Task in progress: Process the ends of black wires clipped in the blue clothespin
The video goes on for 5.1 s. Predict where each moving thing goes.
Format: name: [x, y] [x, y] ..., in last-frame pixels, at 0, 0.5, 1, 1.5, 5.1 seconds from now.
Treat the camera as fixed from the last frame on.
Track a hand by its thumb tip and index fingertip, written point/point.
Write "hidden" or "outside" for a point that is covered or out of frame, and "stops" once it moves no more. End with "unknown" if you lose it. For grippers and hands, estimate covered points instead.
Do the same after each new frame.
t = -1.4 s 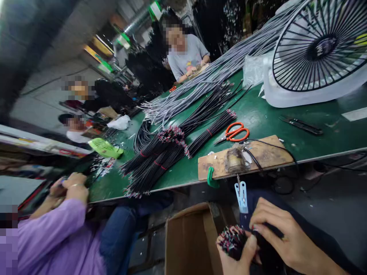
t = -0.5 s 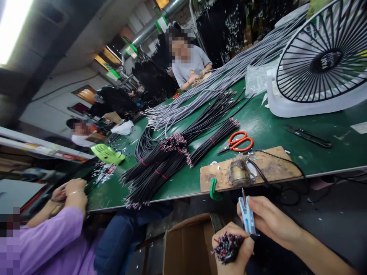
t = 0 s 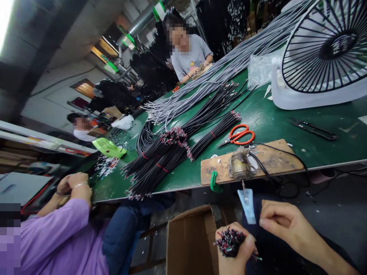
bundle of black wires with red and white tips: [231, 242] [237, 244] [238, 247] [232, 245] hidden
left hand: [250, 238]/[249, 243] [256, 243]/[245, 244] [257, 246]/[248, 246] [251, 243]/[251, 246] outside
right hand: [258, 220]/[264, 231] [257, 228]/[264, 245] [260, 232]/[260, 244] [255, 241]/[251, 238] outside

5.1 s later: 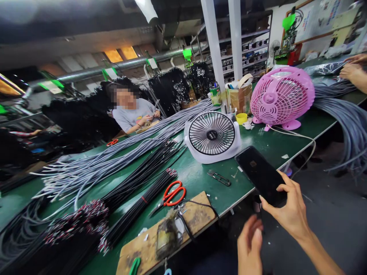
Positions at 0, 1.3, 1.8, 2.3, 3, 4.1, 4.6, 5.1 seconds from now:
black smartphone: [262, 176] [252, 187] [230, 191] [204, 197] [204, 197] hidden hidden hidden

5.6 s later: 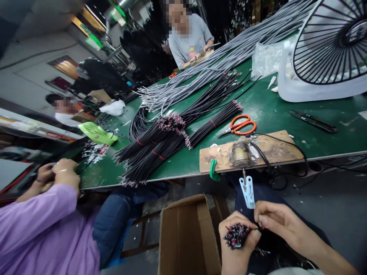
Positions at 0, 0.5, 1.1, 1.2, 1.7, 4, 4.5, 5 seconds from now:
bundle of black wires with red and white tips: [237, 236] [236, 236] [227, 233] [228, 230] [228, 225] [320, 234] hidden hidden
black smartphone: hidden hidden hidden hidden hidden outside outside [365, 200]
left hand: [261, 232]/[258, 232] [252, 224]/[255, 231] [245, 219]/[247, 225] [245, 216]/[247, 222] [244, 216]/[247, 224] [331, 252]/[312, 219] unknown
right hand: [258, 219]/[256, 226] [274, 230]/[261, 220] [245, 182]/[244, 196] [246, 182]/[244, 197] [251, 187]/[242, 203] outside unknown

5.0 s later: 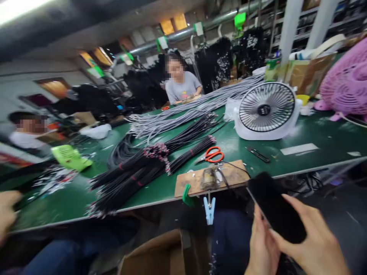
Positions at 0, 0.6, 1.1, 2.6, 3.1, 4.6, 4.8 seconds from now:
black smartphone: [276, 208] [269, 225] [274, 233] [271, 234] [273, 234] [272, 231] [271, 231]
left hand: [257, 218]/[265, 201] [245, 214]/[248, 202] [251, 223]/[252, 211] [240, 217]/[252, 209] [242, 215]/[256, 209] [244, 216]/[254, 205] [245, 216]/[254, 206]
right hand: [278, 227]/[286, 201] [281, 250]/[281, 206] [274, 225]/[277, 206] [280, 244]/[277, 209] [281, 239]/[279, 209] [283, 265]/[280, 215] [283, 265]/[281, 214]

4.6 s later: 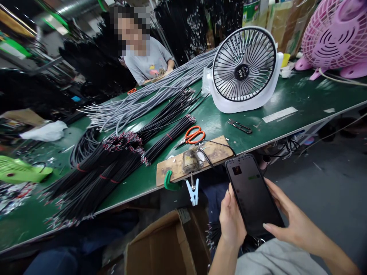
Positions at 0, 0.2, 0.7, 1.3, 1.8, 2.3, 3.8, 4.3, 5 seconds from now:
left hand: [228, 188]/[237, 177] [228, 188]/[237, 177] [229, 188]/[239, 177] [229, 188]/[239, 176] [230, 189]/[240, 176] [231, 189]/[239, 176] [236, 194]/[241, 176] [238, 198]/[242, 176] [255, 218]/[242, 175]
right hand: [265, 219]/[262, 179] [265, 219]/[263, 179] [265, 219]/[263, 179] [265, 217]/[263, 178] [265, 217]/[263, 178] [265, 218]/[263, 178] [265, 213]/[263, 180] [266, 213]/[264, 182] [268, 212]/[262, 182]

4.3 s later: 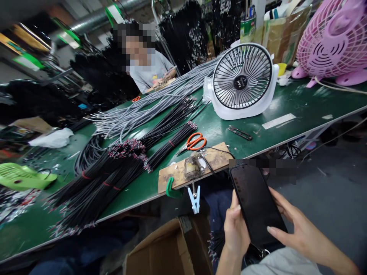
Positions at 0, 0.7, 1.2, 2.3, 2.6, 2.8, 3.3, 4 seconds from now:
left hand: [239, 205]/[243, 182] [258, 226]/[243, 182] [254, 212]/[243, 184] [250, 226]/[240, 185] [253, 214]/[243, 184] [259, 218]/[243, 184] [259, 233]/[243, 185] [259, 220]/[243, 186]
right hand: [269, 221]/[266, 189] [271, 220]/[264, 189] [273, 219]/[265, 190] [269, 220]/[263, 190] [271, 216]/[263, 190] [270, 217]/[264, 190] [266, 215]/[262, 190] [264, 215]/[262, 190]

